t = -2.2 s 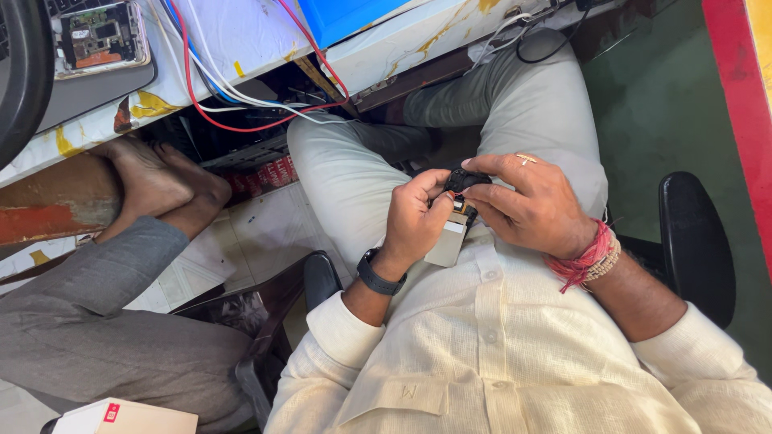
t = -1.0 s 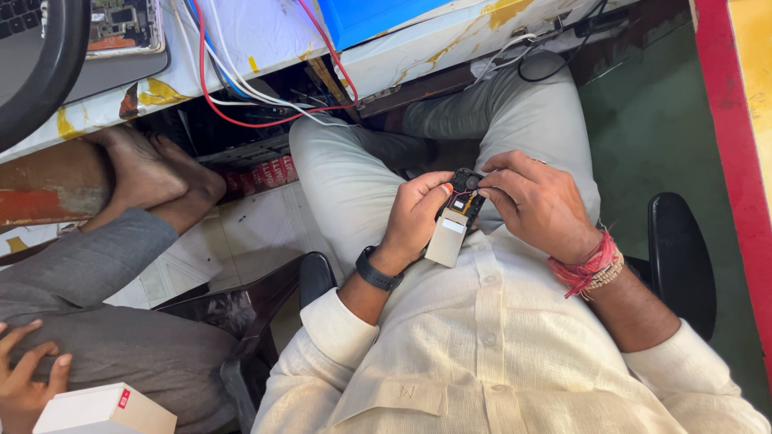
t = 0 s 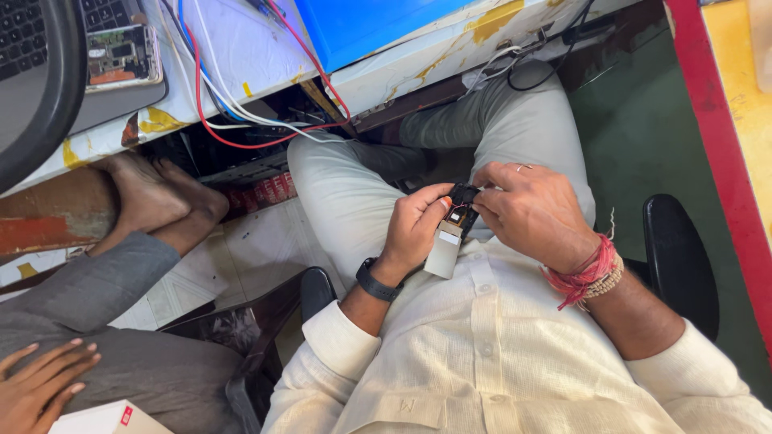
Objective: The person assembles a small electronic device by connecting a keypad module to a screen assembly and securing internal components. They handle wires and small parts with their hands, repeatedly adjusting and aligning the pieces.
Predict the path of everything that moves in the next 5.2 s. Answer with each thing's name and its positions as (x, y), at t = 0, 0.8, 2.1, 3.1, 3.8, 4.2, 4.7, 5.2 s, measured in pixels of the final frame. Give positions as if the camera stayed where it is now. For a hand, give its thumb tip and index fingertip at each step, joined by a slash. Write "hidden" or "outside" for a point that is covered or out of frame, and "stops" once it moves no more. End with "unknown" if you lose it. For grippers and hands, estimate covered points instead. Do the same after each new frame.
left hand: (456, 186)/(475, 175) (456, 181)/(475, 173) (454, 174)/(460, 146) (464, 181)/(471, 152) (458, 172)/(461, 149) (454, 170)/(454, 144) stops
right hand: (480, 208)/(482, 205) (473, 182)/(474, 174) (461, 171)/(464, 168) (468, 169)/(500, 161) (469, 167)/(477, 154) (459, 168)/(462, 160) stops

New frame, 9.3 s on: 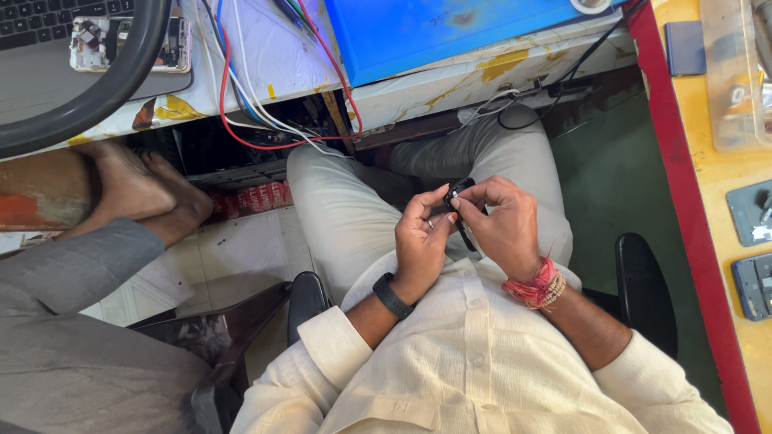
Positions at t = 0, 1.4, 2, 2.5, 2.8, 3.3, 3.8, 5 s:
left hand: (458, 202)/(454, 170) (461, 202)/(465, 189) (465, 183)/(472, 171) (465, 185)/(472, 173) (467, 190)/(472, 174) (466, 196)/(471, 179) (465, 192)/(466, 179) (455, 181)/(455, 167)
right hand: (456, 199)/(462, 194) (456, 210)/(472, 200) (455, 186)/(456, 174) (445, 194)/(452, 177) (449, 195)/(454, 177) (448, 195)/(454, 177) (442, 196)/(440, 180) (441, 186)/(440, 177)

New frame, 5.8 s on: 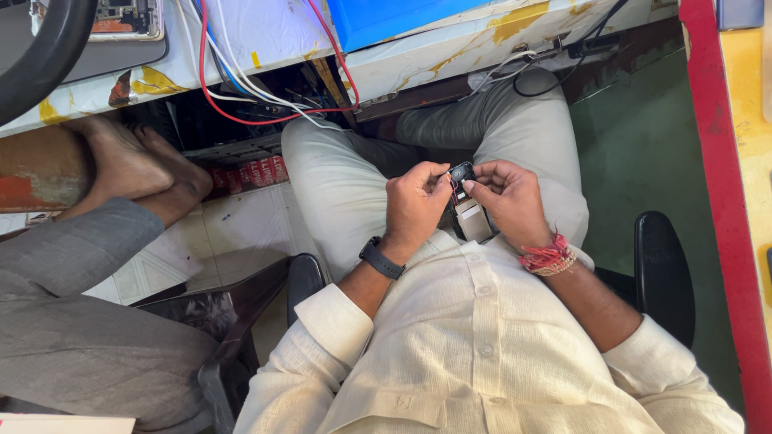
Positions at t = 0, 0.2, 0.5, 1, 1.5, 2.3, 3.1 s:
left hand: (465, 155)/(465, 138) (468, 156)/(469, 140) (470, 155)/(473, 138) (461, 148)/(463, 134) (463, 151)/(466, 139) (465, 146)/(471, 135) (467, 139)/(475, 129)

